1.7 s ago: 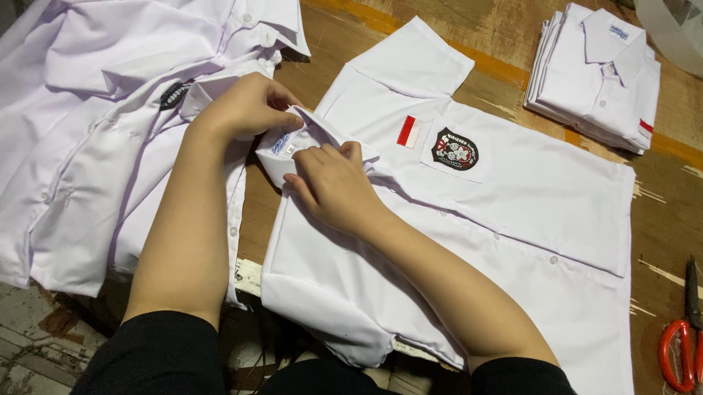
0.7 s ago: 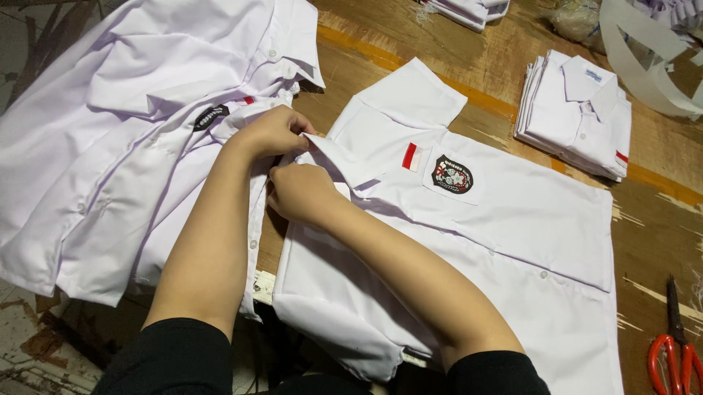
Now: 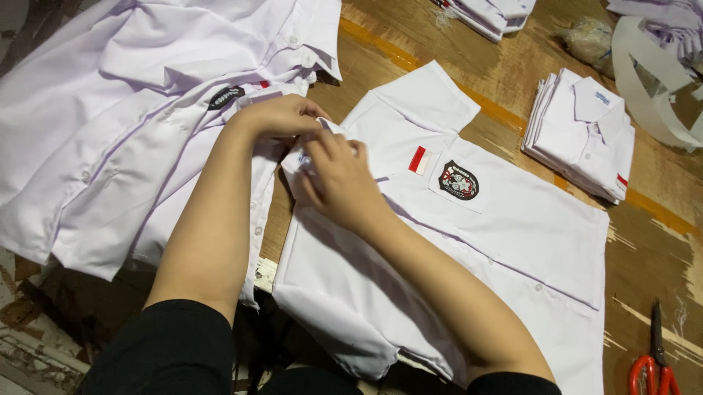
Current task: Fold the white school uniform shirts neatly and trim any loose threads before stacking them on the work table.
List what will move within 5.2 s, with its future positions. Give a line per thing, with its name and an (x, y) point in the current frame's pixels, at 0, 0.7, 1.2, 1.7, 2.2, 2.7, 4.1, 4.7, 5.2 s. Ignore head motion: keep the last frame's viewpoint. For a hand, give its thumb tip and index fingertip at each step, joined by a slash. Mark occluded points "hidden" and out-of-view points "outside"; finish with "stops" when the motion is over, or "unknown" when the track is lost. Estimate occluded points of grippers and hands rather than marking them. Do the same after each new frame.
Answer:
left hand: (320, 133)/(327, 131) (332, 124)/(320, 134) (322, 133)/(316, 132) (324, 128)/(319, 131) (348, 123)/(330, 122) (324, 180)/(332, 105) (362, 201)/(364, 157) (358, 188)/(372, 175) (373, 196)/(374, 188)
right hand: (305, 172)/(309, 155) (315, 194)/(340, 156) (285, 233)/(305, 177) (280, 240)/(289, 187) (289, 230)/(290, 196) (415, 222)/(419, 212) (412, 221)/(413, 215) (415, 222)/(407, 206) (411, 223)/(398, 208)

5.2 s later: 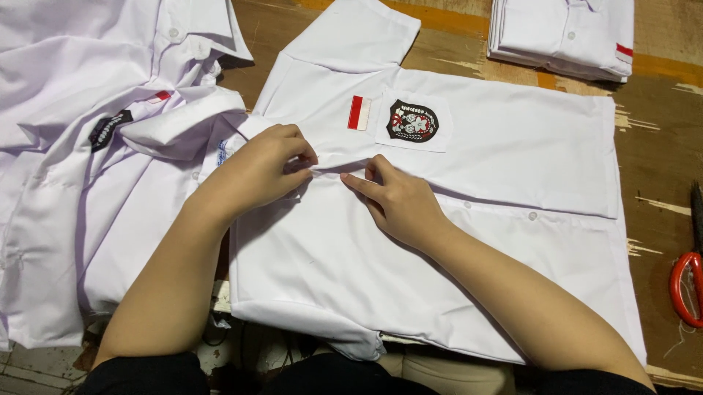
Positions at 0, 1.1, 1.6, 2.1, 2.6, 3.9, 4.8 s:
left hand: (308, 177)/(309, 167) (313, 179)/(318, 171) (312, 174)/(314, 164) (307, 178)/(313, 175) (349, 179)/(359, 162) (350, 171)/(356, 172) (349, 172)/(354, 172)
right hand: (363, 192)/(345, 179) (367, 192)/(348, 177) (367, 192)/(351, 177) (368, 187)/(356, 179) (357, 192)/(359, 181) (363, 188)/(361, 185) (359, 198)/(352, 188)

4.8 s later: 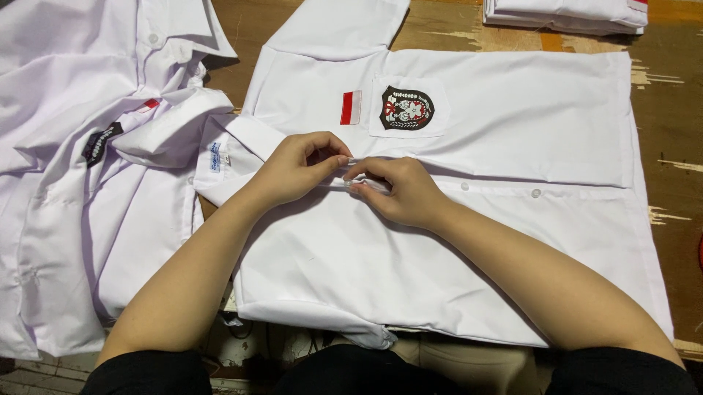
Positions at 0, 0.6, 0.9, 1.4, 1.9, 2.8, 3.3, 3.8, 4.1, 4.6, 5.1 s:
white short-sleeved uniform shirt with badge: (405, 182) (407, 181) (407, 182) (407, 182) (405, 182) (404, 180) (405, 179) (408, 175) (411, 175) (405, 167) (402, 160)
left hand: (343, 161)/(348, 160) (343, 161)/(348, 160) (345, 162)/(349, 161) (349, 173)/(353, 167) (348, 177)/(350, 166) (347, 180)/(343, 177) (355, 182)/(347, 170) (351, 177)/(345, 163) (370, 178)/(367, 150) (412, 174)/(408, 144) (401, 159)/(408, 145)
right hand: (354, 186)/(346, 177) (358, 178)/(358, 177) (359, 173)/(361, 177) (359, 173)/(363, 163) (361, 173)/(364, 175) (362, 169)/(367, 173) (357, 171)/(366, 167) (497, 192)/(529, 183) (613, 177)/(622, 200) (601, 166)/(616, 170) (619, 146)/(634, 138)

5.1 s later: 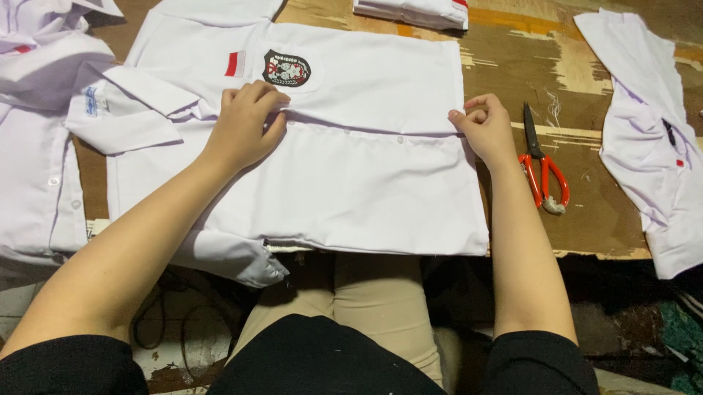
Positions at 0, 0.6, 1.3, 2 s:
right hand: (458, 116)/(467, 110) (455, 124)/(456, 113) (457, 128)/(455, 121) (456, 129)/(455, 122)

